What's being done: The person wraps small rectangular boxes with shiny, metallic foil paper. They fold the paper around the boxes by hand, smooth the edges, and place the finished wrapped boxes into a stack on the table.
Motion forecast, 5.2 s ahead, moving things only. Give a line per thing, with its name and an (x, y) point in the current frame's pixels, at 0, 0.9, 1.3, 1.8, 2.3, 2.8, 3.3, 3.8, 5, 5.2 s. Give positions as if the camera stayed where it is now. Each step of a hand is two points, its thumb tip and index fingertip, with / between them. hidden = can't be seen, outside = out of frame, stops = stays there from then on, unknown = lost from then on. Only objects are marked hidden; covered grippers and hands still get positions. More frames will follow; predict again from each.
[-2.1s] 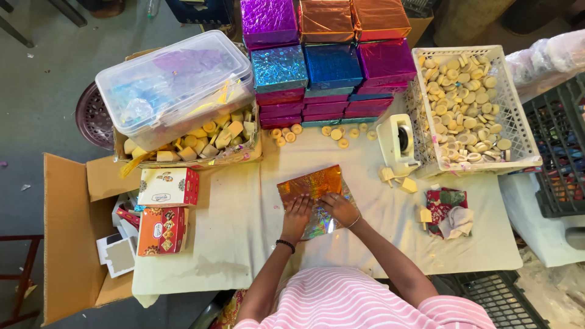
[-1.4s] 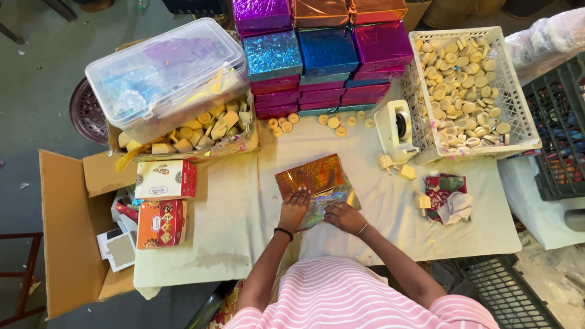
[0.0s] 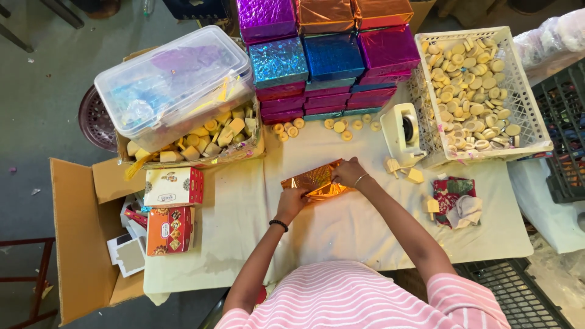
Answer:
left hand: (310, 198)/(310, 191) (283, 197)/(275, 187) (313, 195)/(309, 175) (309, 189)/(309, 181) (306, 189)/(306, 182) (309, 188)/(307, 182) (305, 190)/(305, 186) (308, 186)/(300, 180) (326, 202)/(321, 185) (322, 199)/(319, 183)
right hand: (336, 183)/(337, 182) (330, 183)/(331, 176) (332, 184)/(333, 180) (329, 181)/(336, 178) (329, 181)/(333, 178) (324, 186)/(326, 178) (326, 182)/(326, 179) (325, 180)/(324, 179) (332, 178)/(338, 166) (330, 181)/(338, 167)

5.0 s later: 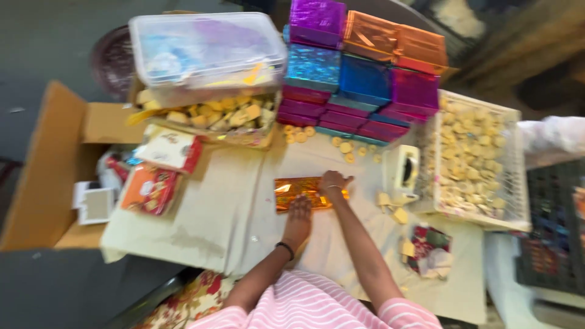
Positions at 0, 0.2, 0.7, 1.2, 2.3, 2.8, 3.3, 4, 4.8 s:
left hand: (307, 215)/(306, 198) (303, 212)/(304, 196) (303, 207)/(305, 203) (304, 199)/(304, 198) (306, 201)/(308, 193) (305, 208)/(306, 194) (311, 208)/(308, 196) (287, 199)/(294, 191) (303, 193)/(302, 176)
right hand: (317, 195)/(327, 184) (315, 197)/(326, 185) (365, 203)/(372, 196) (405, 180)/(406, 183) (409, 192)/(414, 194) (331, 205)/(334, 199) (311, 189)/(319, 185) (328, 194)/(326, 198) (323, 200)/(334, 181)

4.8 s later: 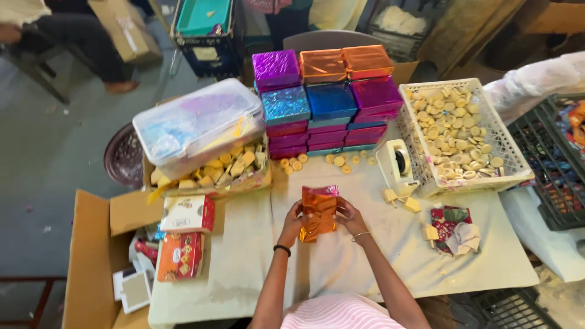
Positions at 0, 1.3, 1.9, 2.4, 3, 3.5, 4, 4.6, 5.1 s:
box in orange metallic foil: (319, 211) (318, 209) (317, 206) (318, 202) (317, 204) (319, 205) (320, 202) (322, 200) (316, 199)
left hand: (312, 214)/(308, 200) (307, 196)/(309, 193) (304, 204)/(299, 196) (304, 200)/(295, 188) (309, 197)/(293, 188) (304, 197)/(299, 197) (306, 194)/(296, 191) (305, 178)/(293, 174) (309, 195)/(294, 183)
right hand: (332, 216)/(338, 196) (320, 198)/(326, 196) (322, 198)/(327, 194) (319, 197)/(325, 193) (319, 195)/(324, 188) (320, 195)/(323, 190) (318, 196)/(324, 190) (319, 191)/(324, 186) (312, 193)/(318, 191)

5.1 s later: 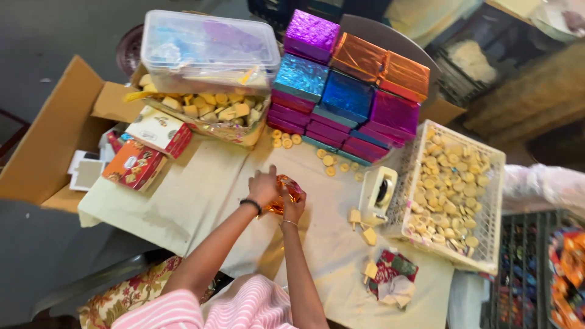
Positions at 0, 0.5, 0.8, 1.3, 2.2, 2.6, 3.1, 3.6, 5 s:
box in orange metallic foil: (284, 194) (287, 195) (288, 197) (279, 196) (270, 206) (270, 209) (267, 211) (267, 211) (270, 203)
left hand: (279, 187)/(271, 168) (269, 209)/(276, 191) (274, 211)/(279, 188) (271, 216)/(286, 197) (265, 193)/(269, 186) (270, 191)/(272, 189) (266, 197)/(267, 193) (264, 209)/(270, 200) (265, 194)/(268, 194)
right hand: (284, 187)/(291, 188) (289, 190)/(305, 191) (292, 191)/(307, 194) (299, 204)/(303, 200) (294, 210)/(290, 202) (292, 211)/(286, 202) (292, 210)/(289, 198) (283, 214)/(284, 206) (378, 234)/(382, 236)

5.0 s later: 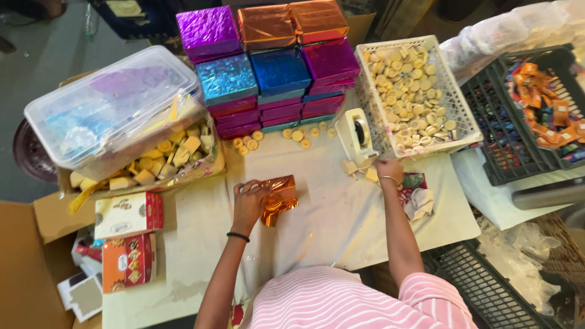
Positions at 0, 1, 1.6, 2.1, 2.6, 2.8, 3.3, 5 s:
box in orange metallic foil: (277, 197) (273, 205) (269, 204) (271, 204) (271, 207) (270, 205) (272, 206) (281, 181)
right hand: (377, 160)/(380, 159) (276, 194)/(277, 191) (269, 191)/(270, 191) (272, 192)/(274, 192) (266, 194)/(283, 181) (268, 192)/(287, 176) (270, 189)/(286, 171) (296, 192)/(298, 193)

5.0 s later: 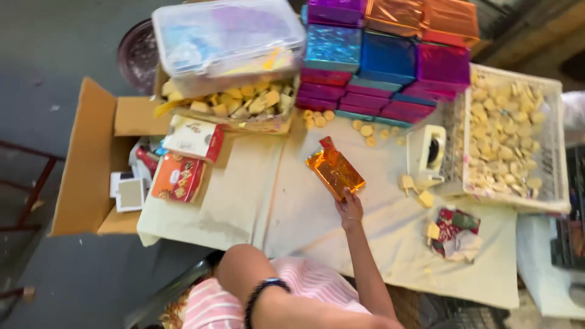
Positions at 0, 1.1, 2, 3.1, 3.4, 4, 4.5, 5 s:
box in orange metallic foil: (335, 171) (323, 182) (326, 182) (337, 183) (337, 186) (342, 180) stops
right hand: (347, 186)/(346, 189) (342, 163)/(324, 149) (333, 147)/(333, 138) (346, 191)/(350, 177) (345, 188)/(349, 176) (341, 176)/(349, 170) (340, 177)/(347, 169) (337, 176)/(344, 169)

